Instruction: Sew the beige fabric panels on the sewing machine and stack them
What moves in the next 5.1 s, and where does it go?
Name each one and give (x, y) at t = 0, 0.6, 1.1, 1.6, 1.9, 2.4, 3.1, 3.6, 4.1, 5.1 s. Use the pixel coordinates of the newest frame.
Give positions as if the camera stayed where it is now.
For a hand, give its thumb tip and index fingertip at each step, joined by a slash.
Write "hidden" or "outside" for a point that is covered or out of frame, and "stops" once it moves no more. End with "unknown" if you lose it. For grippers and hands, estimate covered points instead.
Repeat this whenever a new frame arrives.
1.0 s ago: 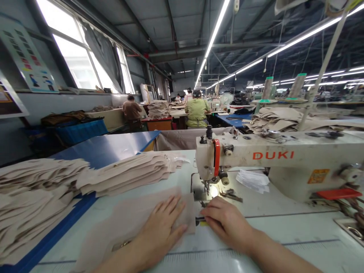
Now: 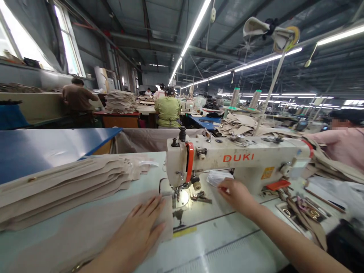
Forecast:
right hand: (219, 193)/(217, 196) (231, 186)/(229, 190) (225, 182)/(228, 181) (230, 174)/(230, 180) (233, 182)/(231, 185) (231, 190)/(235, 193) (232, 191)/(229, 188) (230, 191)/(233, 193) (231, 190)/(229, 187) (237, 188)/(234, 191)

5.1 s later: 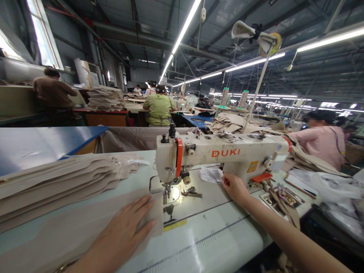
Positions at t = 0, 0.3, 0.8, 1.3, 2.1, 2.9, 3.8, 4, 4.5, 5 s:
beige fabric panel with zipper: (86, 238) (86, 238) (86, 238) (86, 238) (71, 253) (75, 249) (84, 247) stops
small white label: hidden hidden hidden hidden (167, 212) (157, 214) (160, 215) (161, 215) (161, 214) (128, 213)
left hand: (153, 220)/(154, 203) (153, 220)/(155, 202) (153, 219)/(155, 203) (152, 220)/(154, 202) (158, 229)/(165, 203) (147, 216)/(156, 219) (152, 215)/(158, 219) (153, 214)/(158, 220) (152, 215)/(158, 220) (148, 220)/(160, 215)

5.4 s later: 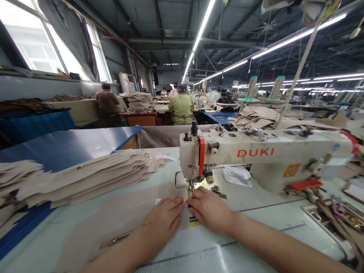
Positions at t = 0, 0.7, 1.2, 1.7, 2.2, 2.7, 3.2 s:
beige fabric panel with zipper: (128, 223) (138, 211) (142, 204) stops
small white label: (159, 201) (166, 195) (168, 191) stops
left hand: (177, 214)/(186, 203) (186, 207)/(193, 198) (187, 203)/(193, 195) stops
right hand: (189, 208)/(189, 208) (194, 200)/(194, 204) (196, 197)/(195, 201) (196, 197)/(195, 201) (196, 198)/(196, 202) stops

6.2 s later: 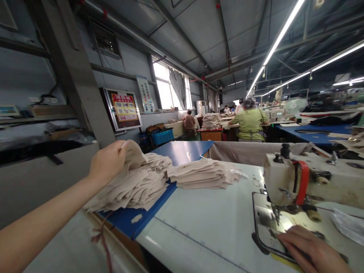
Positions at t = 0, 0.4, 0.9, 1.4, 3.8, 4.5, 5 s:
beige fabric panel with zipper: (122, 165) (176, 216) (205, 220) (217, 211) (216, 206) (221, 208) (217, 210)
small white label: hidden hidden hidden hidden outside (308, 256) (257, 211)
left hand: (127, 146)/(129, 148) (213, 216)/(212, 222) (244, 231)/(245, 218) (255, 224)/(255, 207) (260, 222)/(264, 211) (279, 252)/(305, 258) (250, 208)/(256, 212)
right hand: (284, 244)/(277, 243) (283, 237)/(277, 243) (284, 234)/(277, 238) (277, 249)/(274, 251) outside (317, 272)/outside (285, 245)/(280, 240)

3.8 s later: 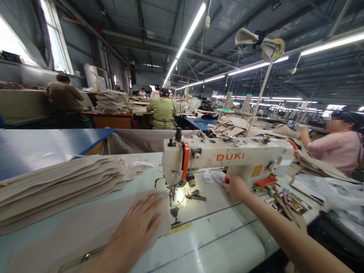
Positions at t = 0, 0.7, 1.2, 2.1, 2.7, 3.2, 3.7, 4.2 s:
beige fabric panel with zipper: (94, 234) (90, 242) (88, 245) (91, 247) (98, 241) (99, 240) (99, 240) (96, 244)
small white label: (220, 179) (188, 224) (154, 207) (164, 215) (137, 212) stops
left hand: (158, 216)/(163, 201) (168, 240)/(186, 228) (145, 209)/(153, 208) (156, 216)/(161, 221) (158, 216)/(167, 219) (157, 217)/(168, 216) (157, 217)/(168, 217) (158, 220)/(168, 215)
right hand: (220, 181)/(222, 180) (192, 233)/(199, 227) (175, 226)/(172, 224) (170, 238)/(165, 238) (171, 236)/(165, 237) (171, 235)/(166, 237) (171, 235)/(165, 239) (173, 228)/(171, 225)

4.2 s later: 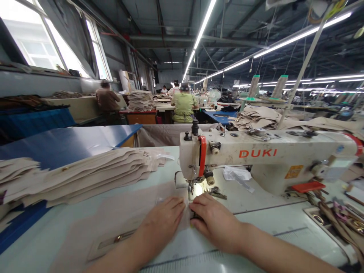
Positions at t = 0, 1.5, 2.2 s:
beige fabric panel with zipper: (126, 224) (139, 207) (140, 206)
small white label: (160, 200) (167, 193) (167, 191)
left hand: (177, 211)/(187, 207) (187, 206)/(194, 197) (188, 204)/(194, 196)
right hand: (191, 221)/(190, 218) (196, 200)/(197, 205) (195, 199)/(195, 202)

